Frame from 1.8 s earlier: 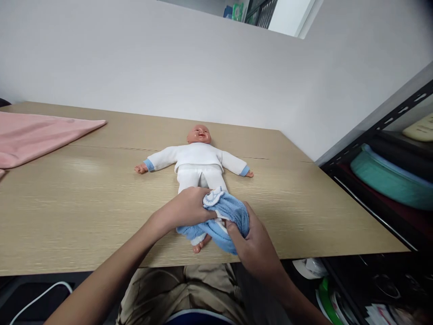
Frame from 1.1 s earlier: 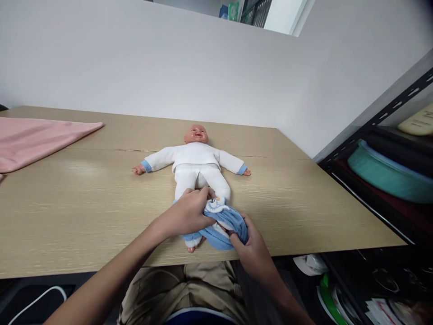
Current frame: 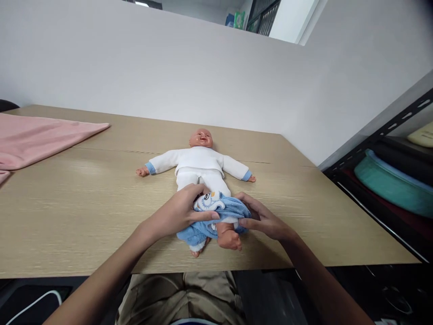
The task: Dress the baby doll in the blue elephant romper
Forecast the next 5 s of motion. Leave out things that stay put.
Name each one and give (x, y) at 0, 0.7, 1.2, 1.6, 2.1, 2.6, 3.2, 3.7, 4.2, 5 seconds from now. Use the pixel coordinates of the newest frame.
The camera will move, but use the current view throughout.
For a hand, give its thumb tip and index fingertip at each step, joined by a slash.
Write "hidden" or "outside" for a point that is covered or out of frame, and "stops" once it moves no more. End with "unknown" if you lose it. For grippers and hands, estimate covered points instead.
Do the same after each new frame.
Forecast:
blue elephant romper: (215, 215) (207, 202) (201, 188) (199, 180) (199, 187) (200, 188) (200, 189) (201, 190) (202, 190) (207, 189)
left hand: (218, 215)/(210, 201) (189, 192)/(186, 193) (189, 168)/(184, 173) (191, 158)/(185, 164) (182, 168)/(185, 169) (186, 164)/(183, 168) (184, 167)/(181, 170) (185, 164)/(187, 167) (181, 170)/(183, 169) (183, 161)/(185, 164)
right hand: (239, 219)/(231, 209) (228, 176)/(227, 180) (216, 168)/(218, 173) (213, 158)/(216, 162) (226, 174)/(221, 172) (219, 178)/(224, 180) (222, 174)/(224, 181) (225, 170)/(219, 170) (229, 178)/(227, 176) (235, 173)/(231, 178)

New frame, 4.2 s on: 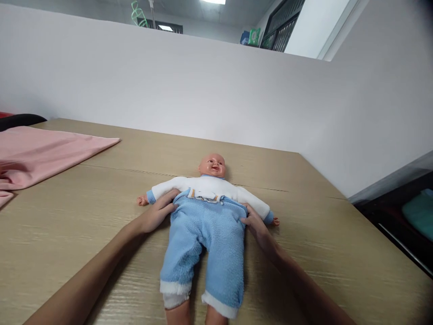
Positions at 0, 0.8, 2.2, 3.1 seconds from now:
blue elephant romper: (205, 230) (210, 230) (212, 220) (208, 221)
baby doll: (207, 209) (212, 207) (213, 202) (210, 206)
left hand: (182, 203)/(186, 200) (185, 194)/(188, 195) (188, 191)/(189, 191) (179, 185)/(179, 188)
right hand: (238, 217)/(235, 212) (245, 210)/(241, 214) (229, 192)/(231, 192) (182, 183)/(173, 178)

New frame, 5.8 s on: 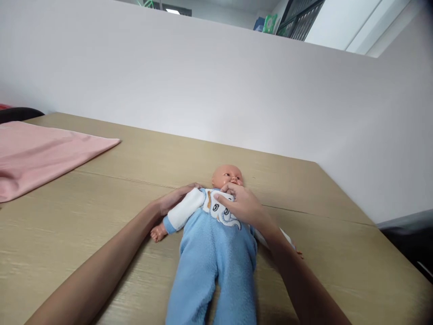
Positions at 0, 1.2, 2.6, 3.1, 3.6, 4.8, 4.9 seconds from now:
blue elephant romper: (216, 248) (219, 248) (218, 254) (216, 253) (220, 255) (218, 258) (220, 260)
baby doll: (219, 227) (222, 229) (221, 232) (219, 231) (220, 232) (222, 233) (225, 234)
left hand: (203, 184)/(203, 190) (255, 226)/(249, 213) (261, 215)/(255, 214) (254, 206)/(252, 205) (245, 200)/(251, 199) (257, 223)/(248, 218) (247, 216)/(236, 213)
right hand: (215, 195)/(221, 198) (282, 261)/(280, 239) (266, 220)/(261, 226) (258, 206)/(254, 213) unknown

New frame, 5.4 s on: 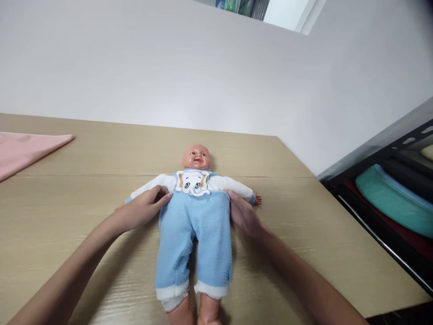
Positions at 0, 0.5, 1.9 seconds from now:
right hand: (229, 190)/(220, 195) (222, 201)/(224, 193) (240, 196)/(244, 179)

